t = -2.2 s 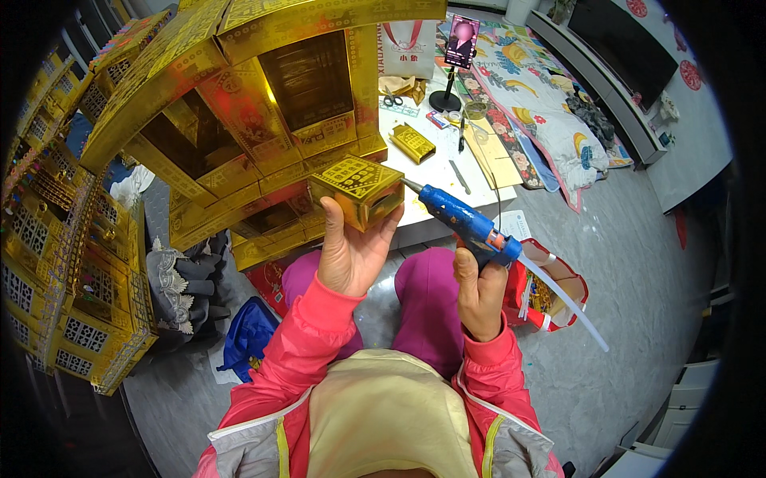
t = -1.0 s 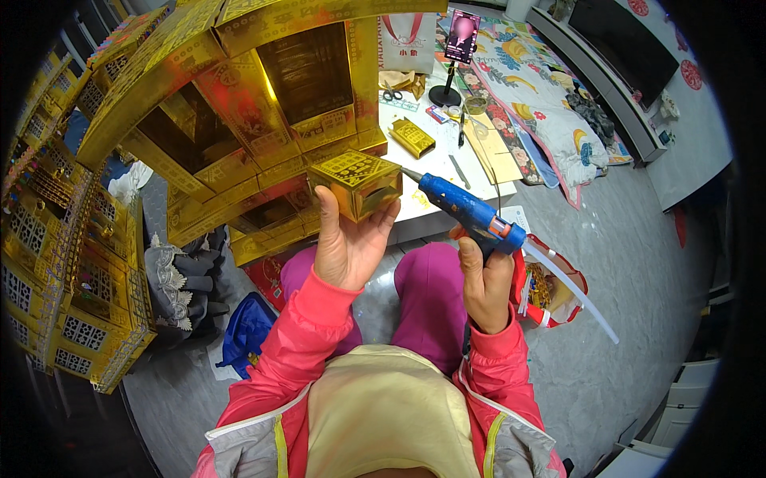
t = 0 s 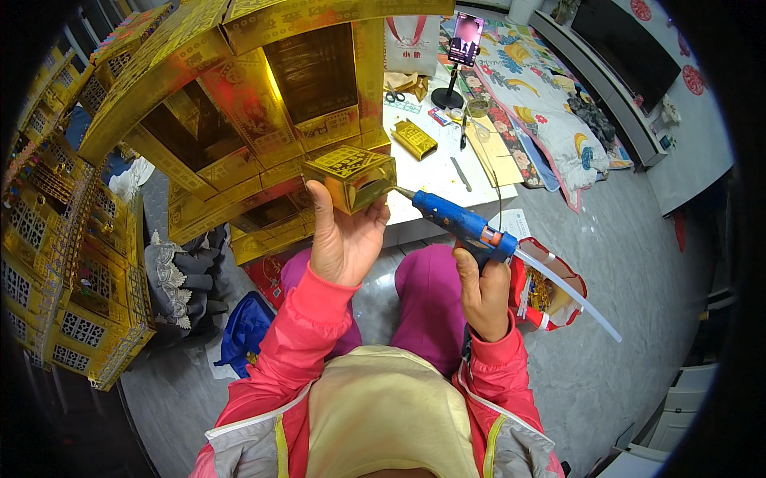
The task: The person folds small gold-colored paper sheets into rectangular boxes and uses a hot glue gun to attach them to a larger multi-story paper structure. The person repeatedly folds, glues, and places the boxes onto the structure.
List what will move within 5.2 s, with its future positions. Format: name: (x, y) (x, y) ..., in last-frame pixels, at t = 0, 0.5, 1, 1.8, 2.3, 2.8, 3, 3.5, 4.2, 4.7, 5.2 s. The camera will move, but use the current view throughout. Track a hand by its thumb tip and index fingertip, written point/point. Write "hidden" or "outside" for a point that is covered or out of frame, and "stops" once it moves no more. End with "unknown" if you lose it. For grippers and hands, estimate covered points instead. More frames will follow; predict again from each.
small gold paper box: (351, 178) (352, 178) (354, 179) (360, 183) (362, 184) (364, 185) (362, 183) (357, 182) (356, 184) (354, 187) (330, 194)
blue hot glue gun: (464, 226) (458, 232) (449, 239) (451, 238) (451, 235) (455, 232) (452, 231) (476, 229) (468, 230) (519, 172) (504, 168)
left hand: (304, 186)/(351, 164) (308, 186)/(350, 166) (316, 185)/(349, 160) (325, 189)/(361, 162) (327, 190)/(364, 164) (326, 190)/(366, 168) (324, 190)/(365, 169) (309, 187)/(358, 170) (308, 189)/(357, 171) (306, 194)/(351, 173) (315, 225)/(320, 182)
right hand: (453, 256)/(459, 244) (446, 263)/(456, 241) (436, 274)/(449, 249) (437, 272)/(446, 249) (436, 270)/(443, 247) (438, 264)/(445, 246) (440, 262)/(447, 244) (466, 257)/(464, 246) (460, 258)/(461, 246) (515, 189)/(504, 197) (502, 167)/(493, 172)

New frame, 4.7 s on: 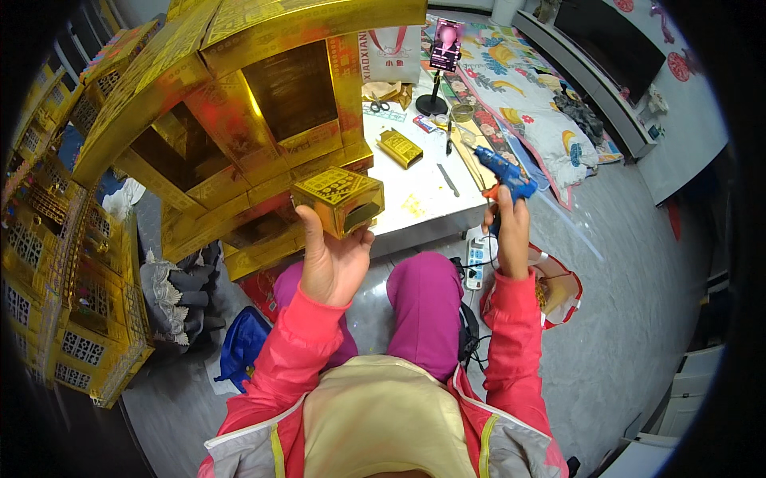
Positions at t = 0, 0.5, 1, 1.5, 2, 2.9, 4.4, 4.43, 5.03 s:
small gold paper box: (339, 200) (315, 208) (270, 197) (310, 192) (392, 154) (260, 32) (182, 37) (179, 39) (201, 32)
blue hot glue gun: (505, 174) (492, 171) (489, 171) (479, 169) (479, 169) (479, 169) hidden hidden hidden
left hand: (292, 209)/(335, 186) (301, 240)/(305, 197) (280, 242)/(267, 190) (347, 261)/(275, 145) (169, 110)/(166, 56) (201, 95)/(188, 62) (141, 52)/(148, 32) (137, 54)/(144, 33) (159, 39)/(168, 23)
right hand: (501, 192)/(490, 200) (490, 169)/(481, 176) (461, 134)/(461, 129) (334, 249)/(328, 147) (390, 198)/(412, 113) (237, 78)/(307, 7) (289, 50)/(304, 40) (276, 70)/(291, 55) (273, 15)/(277, 6)

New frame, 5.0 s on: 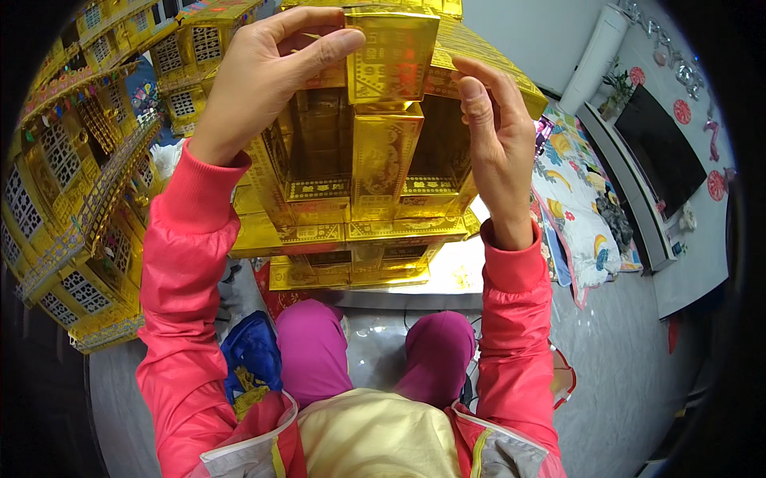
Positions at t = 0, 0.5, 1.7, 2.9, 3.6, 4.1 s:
small gold paper box: (389, 57) (400, 63) (400, 68) (398, 68) (405, 68) (421, 64)
left hand: (351, 37)/(348, 20) (360, 49)/(352, 23) (366, 52)/(357, 27) (367, 51)/(362, 37) (373, 53)/(368, 36) (391, 53)/(383, 35)
right hand: (464, 86)/(461, 73) (444, 83)/(438, 62) (441, 84)/(439, 64) unknown

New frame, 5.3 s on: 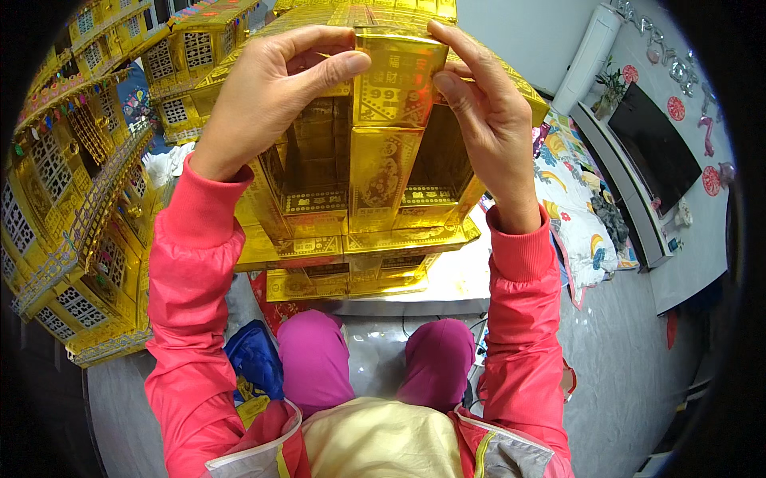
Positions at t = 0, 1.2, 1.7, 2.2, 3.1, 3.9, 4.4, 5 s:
small gold paper box: (397, 79) (388, 79) (378, 96) (362, 94) (372, 100) (373, 100) (376, 103) (380, 101)
left hand: (363, 60)/(359, 47) (358, 29)/(353, 16) (444, 41)/(407, 35) (419, 32)/(385, 40) (429, 38)/(387, 40) (427, 39)/(388, 43) (432, 39)/(390, 44) (441, 46)/(400, 38)
right hand: (441, 79)/(437, 30) (433, 81)/(431, 28) (528, 145)/(527, 125) (486, 183)/(479, 170) (425, 166)/(427, 143) stops

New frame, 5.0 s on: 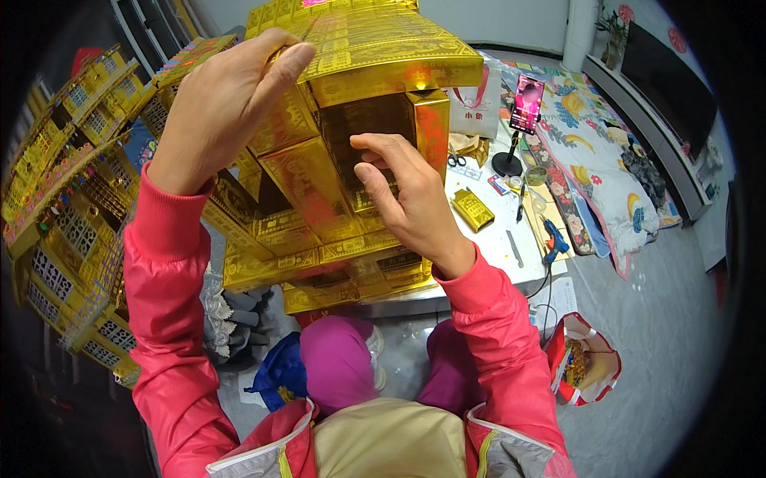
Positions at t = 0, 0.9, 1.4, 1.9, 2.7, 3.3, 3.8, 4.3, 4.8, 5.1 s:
small gold paper box: (287, 122) (281, 121) (282, 121) (283, 121) (272, 101) (272, 101) (214, 127) (149, 186) hidden hidden
multi-story gold paper house: (326, 170) (326, 170) (326, 170) (326, 170) (326, 170) (326, 170) (299, 174) stops
left hand: (303, 51)/(287, 56) (305, 44)/(288, 61) (304, 47)/(287, 60) (306, 47)/(290, 59) (189, 149)/(212, 146) (271, 273)/(267, 273) (233, 267)/(243, 257) (201, 243)/(212, 238) (235, 317)/(247, 305) (269, 336)/(271, 318)
right hand: (365, 168)/(362, 141) (368, 182)/(368, 155) (368, 183)/(368, 155) (371, 183)/(367, 155) (464, 200)/(455, 192) (446, 196)/(434, 195) (412, 238)/(409, 221) (297, 358)/(305, 311) (460, 216)/(474, 197) (471, 223)/(489, 207)

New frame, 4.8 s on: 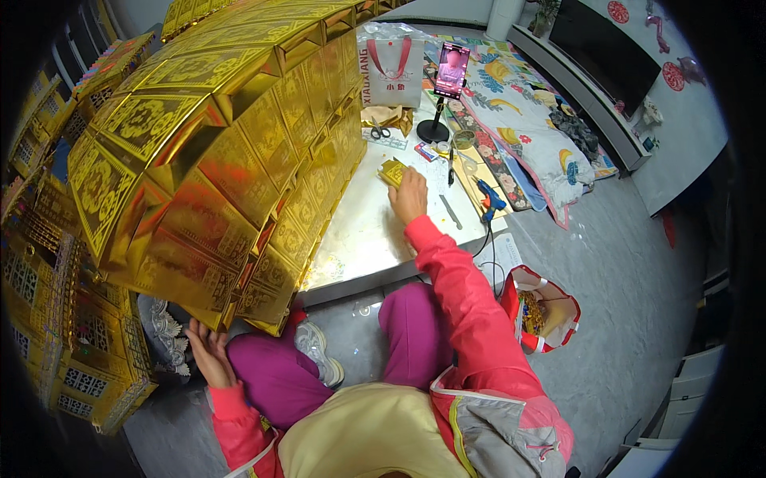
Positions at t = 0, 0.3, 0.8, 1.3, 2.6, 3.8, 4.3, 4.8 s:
multi-story gold paper house: (221, 167) (219, 169) (213, 188) stops
folded gold paper sheet: (394, 173) (403, 175) (382, 206) (379, 228) (401, 235) stops
thin metal knife: (450, 212) (450, 212) (450, 212) (450, 212) (442, 214) (439, 258) (428, 264) (428, 263)
left hand: (184, 332)/(193, 316) (222, 345)/(219, 325) (291, 344)/(284, 329) (374, 287)/(350, 246) (398, 247)/(404, 220) (406, 253)/(410, 228) (411, 258)/(414, 234) (410, 259)/(415, 235)
right hand: (390, 187)/(403, 166) (402, 193)/(419, 175) (391, 218)/(400, 189) (404, 214)/(397, 226) (449, 226)/(453, 221) (449, 257)/(444, 256) (434, 261)/(434, 268) (435, 260)/(433, 264)

